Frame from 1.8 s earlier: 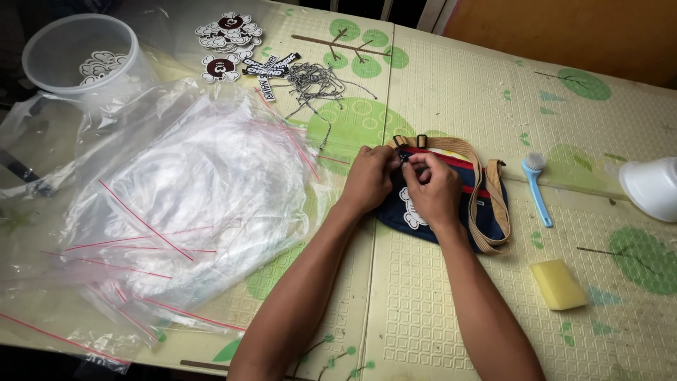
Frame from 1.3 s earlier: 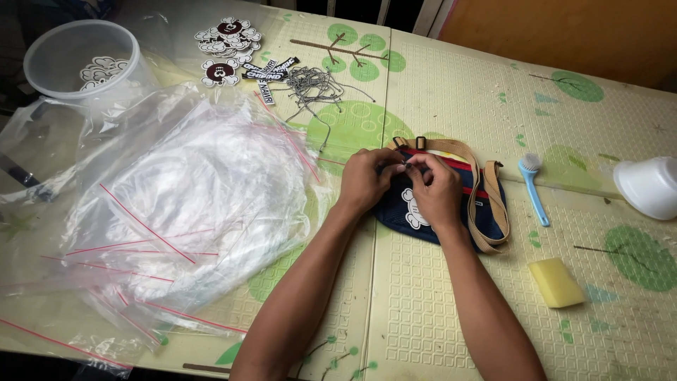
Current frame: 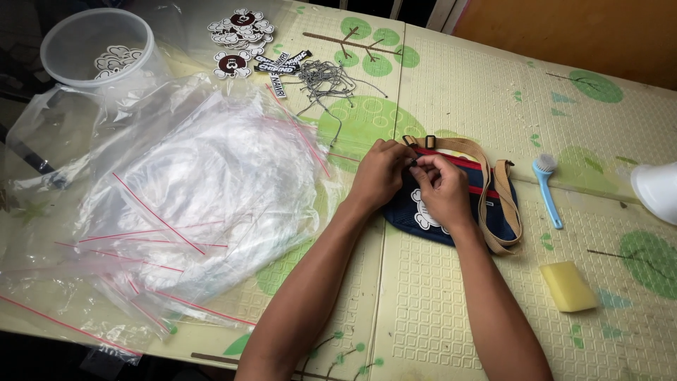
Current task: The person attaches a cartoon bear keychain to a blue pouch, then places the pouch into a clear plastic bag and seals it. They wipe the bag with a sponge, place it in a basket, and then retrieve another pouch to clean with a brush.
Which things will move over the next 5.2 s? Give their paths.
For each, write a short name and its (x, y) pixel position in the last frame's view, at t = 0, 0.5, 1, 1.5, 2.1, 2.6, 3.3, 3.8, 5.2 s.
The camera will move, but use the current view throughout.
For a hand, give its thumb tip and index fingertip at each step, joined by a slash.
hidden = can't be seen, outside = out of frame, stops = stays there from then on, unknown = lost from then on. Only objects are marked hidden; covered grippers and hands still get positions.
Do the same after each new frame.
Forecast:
navy blue pouch with red zippers and tan strap: (449, 198) (450, 198) (452, 199) (454, 201) (450, 202) (451, 204) (462, 207) stops
cartoon bear keychain tag: (426, 210) (423, 212) (425, 211) (421, 211) (426, 201) (425, 205) (424, 186) (405, 165) (427, 161)
left hand: (409, 160)/(414, 160) (409, 160)/(406, 156) (408, 158)/(419, 148) (414, 176)/(422, 160) (416, 178)/(419, 168) (422, 181)/(427, 176) (419, 159)/(421, 166) (390, 146)/(404, 152) (414, 173)/(422, 136)
right hand: (413, 169)/(416, 165) (421, 161)/(411, 163) (422, 160)/(416, 156) (430, 155)/(422, 154) (432, 160)/(425, 160) (433, 160)/(424, 163) (429, 165)/(424, 162) (409, 174)/(404, 183) (423, 165)/(424, 171)

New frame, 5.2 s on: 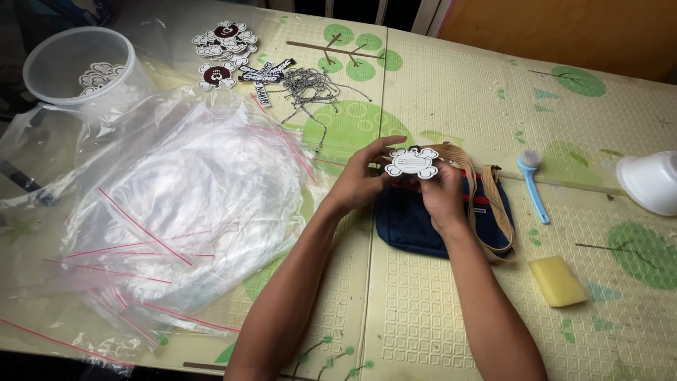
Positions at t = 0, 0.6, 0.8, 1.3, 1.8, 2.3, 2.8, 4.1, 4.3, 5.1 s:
navy blue pouch with red zippers and tan strap: (441, 206) (441, 206) (441, 206) (441, 206) (441, 206) (441, 206) (432, 206) (424, 203) stops
cartoon bear keychain tag: (411, 162) (385, 128) (384, 130) (399, 150) (393, 135) (403, 154) (415, 147) (418, 167) (407, 160) (408, 163)
left hand: (399, 175)/(404, 138) (377, 133)/(380, 140) (380, 138)/(378, 144) (398, 148)/(384, 137) (405, 158)/(395, 146) (404, 153)/(395, 142) (396, 168)/(406, 162) (393, 167)/(397, 154) (392, 169)/(393, 155) (388, 168)/(385, 160)
right hand: (408, 167)/(409, 172) (388, 172)/(387, 170) (402, 163)/(400, 162) (414, 157)/(410, 156) (435, 154)/(424, 155) (404, 166)/(399, 168) (397, 168)/(396, 168) (404, 166)/(409, 160) (400, 162)/(403, 160) (398, 169)/(399, 163)

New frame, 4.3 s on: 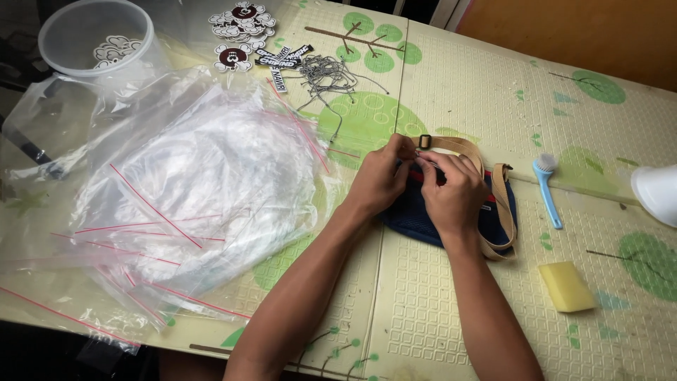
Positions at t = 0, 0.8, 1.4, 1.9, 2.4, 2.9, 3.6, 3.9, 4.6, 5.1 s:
cartoon bear keychain tag: (425, 157) (426, 159) (434, 161) (434, 161) (433, 163) (437, 162) (434, 162) (438, 164) (432, 200) (428, 194)
left hand: (409, 164)/(411, 151) (404, 163)/(403, 155) (410, 169)/(405, 163) (407, 168)/(414, 168) (412, 157)/(416, 154) (398, 149)/(395, 149) (394, 149)/(390, 147) (396, 151)/(392, 148) (402, 169)/(403, 165) (400, 184)/(405, 178)
right hand: (419, 157)/(422, 156) (416, 165)/(416, 159) (416, 169)/(418, 165) (419, 167)/(418, 161) (420, 164)/(422, 161) (430, 161)/(433, 156) (431, 156)/(436, 160) (431, 158)/(439, 160) (434, 185)/(429, 176) (412, 190)/(415, 181)

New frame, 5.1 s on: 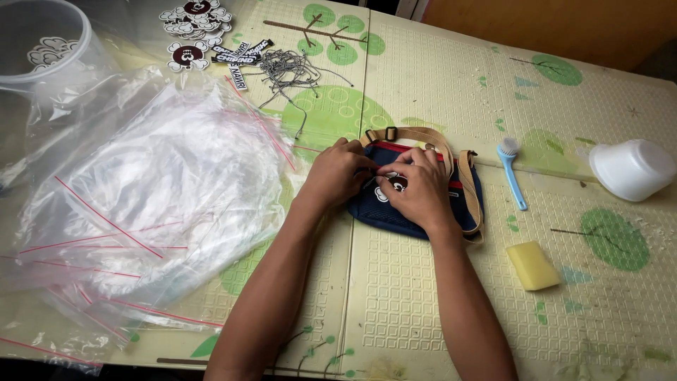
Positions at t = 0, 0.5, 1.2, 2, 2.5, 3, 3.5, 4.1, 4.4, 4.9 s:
cartoon bear keychain tag: (396, 185) (394, 181) (400, 176) (403, 175) (402, 175) (401, 177) (402, 175) (401, 176) (402, 174) (405, 171)
left hand: (369, 177)/(373, 170) (370, 177)/(369, 174) (377, 170)/(375, 165) (383, 169)/(377, 161) (387, 173)/(376, 164) (386, 175)/(375, 167) (382, 174)/(376, 164) (385, 175)/(376, 166) (387, 173)/(376, 164) (382, 164)/(381, 158)
right hand: (380, 182)/(382, 173) (385, 177)/(386, 175) (391, 170)/(391, 165) (392, 166)/(394, 165) (393, 171)/(394, 166) (391, 175)/(392, 170) (389, 169)/(391, 165) (390, 172)/(391, 168) (392, 166)/(394, 163) (395, 161)/(396, 159)

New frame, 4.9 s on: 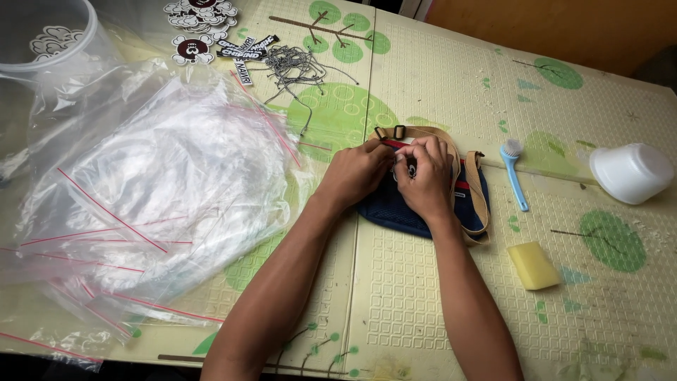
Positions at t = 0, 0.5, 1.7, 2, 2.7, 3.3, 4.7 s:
navy blue pouch with red zippers and tan strap: (422, 190) (423, 191) (422, 191) (420, 192) (409, 191) (430, 126) (412, 140)
left hand: (387, 162)/(386, 157) (390, 160)/(386, 158) (384, 172)/(380, 165) (379, 160)/(383, 152) (370, 164)/(385, 146) (363, 127)/(376, 135) (409, 166)/(419, 139)
right hand: (400, 159)/(401, 157) (400, 158)/(399, 155) (395, 166)/(395, 163) (424, 154)/(428, 143) (443, 170)/(444, 162) (479, 126)/(474, 137) (429, 130)/(461, 104)

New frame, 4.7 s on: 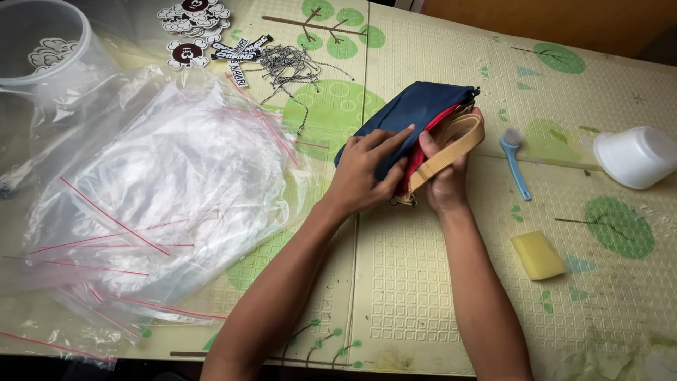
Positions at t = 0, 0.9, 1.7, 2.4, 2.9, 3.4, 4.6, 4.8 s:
navy blue pouch with red zippers and tan strap: (407, 134) (391, 128) (398, 139) (396, 138) (397, 139) (398, 142) (408, 154) (404, 155)
left hand: (406, 160)/(415, 132) (360, 116)/(355, 130) (422, 184)/(400, 168) (410, 178)/(405, 175) (385, 171)/(380, 156) (404, 181)/(396, 160) (415, 188)/(409, 182) (413, 188)/(407, 179)
right hand: (424, 123)/(455, 95) (413, 147)/(442, 135) (379, 174)/(375, 166) (405, 168)/(408, 162) (398, 171)/(400, 163) (392, 174)/(395, 163) (398, 179)/(399, 179) (396, 180)/(398, 180)

